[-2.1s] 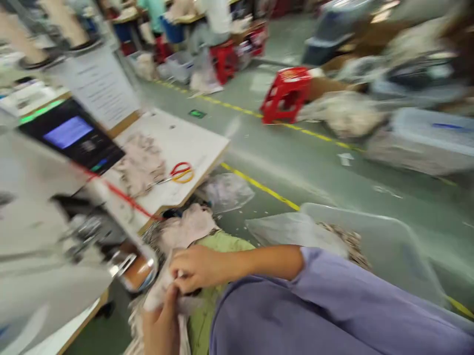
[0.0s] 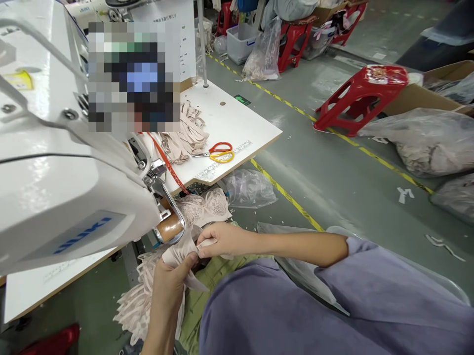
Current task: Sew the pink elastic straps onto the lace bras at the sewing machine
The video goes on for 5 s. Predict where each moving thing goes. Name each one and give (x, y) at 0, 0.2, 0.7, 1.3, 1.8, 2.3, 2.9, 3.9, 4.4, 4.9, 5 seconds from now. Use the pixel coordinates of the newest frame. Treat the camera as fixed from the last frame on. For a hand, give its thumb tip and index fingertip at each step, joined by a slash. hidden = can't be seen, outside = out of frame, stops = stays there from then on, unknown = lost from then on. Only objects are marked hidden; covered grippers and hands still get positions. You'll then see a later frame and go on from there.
pale pink lace bra: (182, 256) (180, 257) (155, 265) (152, 252) (151, 250) (150, 255) (147, 261) (153, 250) (151, 253) (180, 253) (189, 255)
left hand: (197, 252)/(193, 259) (193, 253)/(192, 259) (137, 314)/(116, 264) (173, 248)/(170, 229) (178, 248)/(172, 226) (170, 257)/(173, 234) (179, 247)/(166, 225) (182, 245)/(166, 223) (182, 245)/(165, 225) (212, 265)/(183, 243) (217, 273)/(194, 250)
right hand: (200, 256)/(198, 252) (201, 252)/(200, 253) (176, 243)/(173, 243) (171, 226)/(167, 225) (174, 222)/(172, 224) (183, 223)/(175, 229) (158, 202)/(152, 195) (163, 198)/(156, 181) (172, 199)/(170, 191) (192, 235)/(194, 228) (198, 229)/(200, 230)

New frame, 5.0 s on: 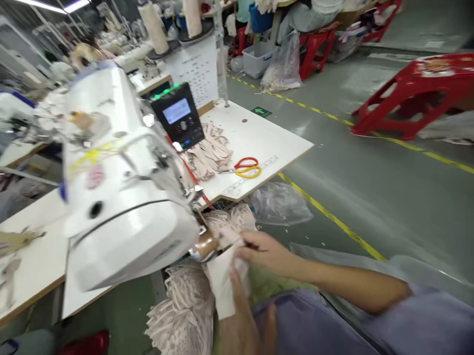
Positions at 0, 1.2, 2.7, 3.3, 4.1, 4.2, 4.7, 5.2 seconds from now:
pale pink lace bra: (224, 276) (215, 273) (214, 284) (208, 287) (211, 281) (214, 287) (238, 254) (208, 276)
red and yellow scissors: (244, 169) (244, 169) (257, 267) (243, 275) (251, 178) (243, 155) stops
left hand: (255, 300)/(230, 271) (218, 272)/(224, 280) (206, 276)/(210, 289) (202, 277)/(208, 288) (202, 277)/(211, 283) (214, 281)/(222, 284) (237, 288)/(227, 261) (256, 307)/(211, 264)
right hand: (234, 250)/(233, 251) (223, 280)/(219, 276) (258, 281)/(242, 265) (244, 294)/(228, 272) (245, 200)/(239, 188) (235, 238)/(225, 222) (233, 233)/(241, 238) (213, 249)/(218, 251)

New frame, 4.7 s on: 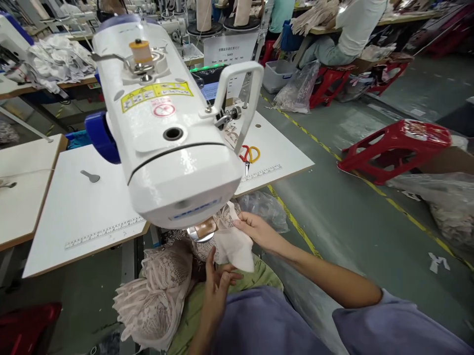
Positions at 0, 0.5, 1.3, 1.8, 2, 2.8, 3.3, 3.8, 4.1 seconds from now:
pale pink lace bra: (231, 242) (204, 253) (186, 249) (187, 246) (187, 245) (187, 241) (191, 237) (210, 244) (223, 248)
left hand: (225, 270)/(216, 248) (242, 289)/(204, 245) (212, 250)/(201, 225) (211, 250)/(199, 223) (208, 252)/(200, 225) (208, 249)/(202, 223) (210, 249)/(202, 221) (231, 264)/(218, 237) (244, 279)/(237, 249)
right hand: (233, 220)/(236, 227) (217, 228)/(219, 232) (203, 199)/(203, 200) (202, 199)/(200, 199) (200, 199)/(199, 196) (210, 195)/(206, 195) (214, 199)/(209, 198) (223, 235)/(222, 228) (231, 231)/(229, 232)

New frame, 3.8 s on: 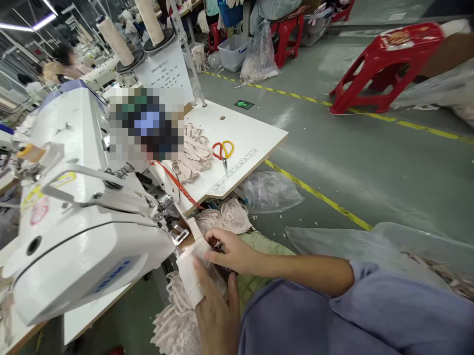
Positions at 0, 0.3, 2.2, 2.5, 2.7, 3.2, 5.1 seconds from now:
pale pink lace bra: (196, 268) (208, 268) (282, 234) (223, 225) (226, 231) (217, 244) (231, 237)
pale pink lace bra: hidden hidden hidden hidden (182, 308) (192, 319) (248, 265)
left hand: (225, 278)/(198, 260) (242, 288)/(220, 265) (208, 276)/(205, 270) (181, 272)/(179, 257) (210, 275)/(207, 264) (188, 354)/outside (231, 262)/(230, 245)

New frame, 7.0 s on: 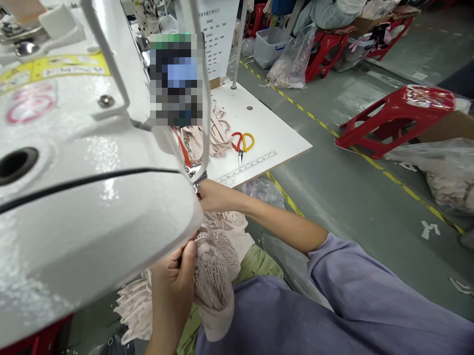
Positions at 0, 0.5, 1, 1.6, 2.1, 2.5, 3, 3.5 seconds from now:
pale pink lace bra: (213, 281) (213, 273) (212, 275) (208, 266) (207, 270) (211, 265) (204, 267) (205, 264)
left hand: (194, 242)/(195, 230) (194, 238)/(195, 230) (195, 237)/(195, 229) (190, 249)/(192, 239) (195, 252)/(194, 241) (199, 252)/(197, 237) (190, 252)/(187, 235) (190, 256)/(189, 238)
right hand: (187, 207)/(189, 205) (188, 206)/(186, 204) (188, 207)/(187, 204) (181, 204)/(180, 198) (181, 201)/(182, 198) (185, 199)/(186, 197) (188, 203)/(193, 202) (188, 204)/(193, 204)

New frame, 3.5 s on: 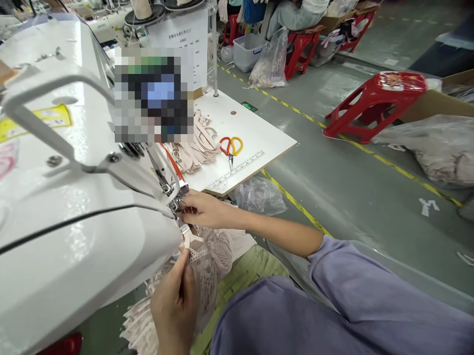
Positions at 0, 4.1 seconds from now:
pale pink lace bra: (203, 276) (213, 262)
pink elastic strap: (190, 235) (255, 208)
left hand: (187, 270)/(185, 251) (174, 269)/(173, 271)
right hand: (180, 218)/(185, 217) (279, 162)/(279, 172)

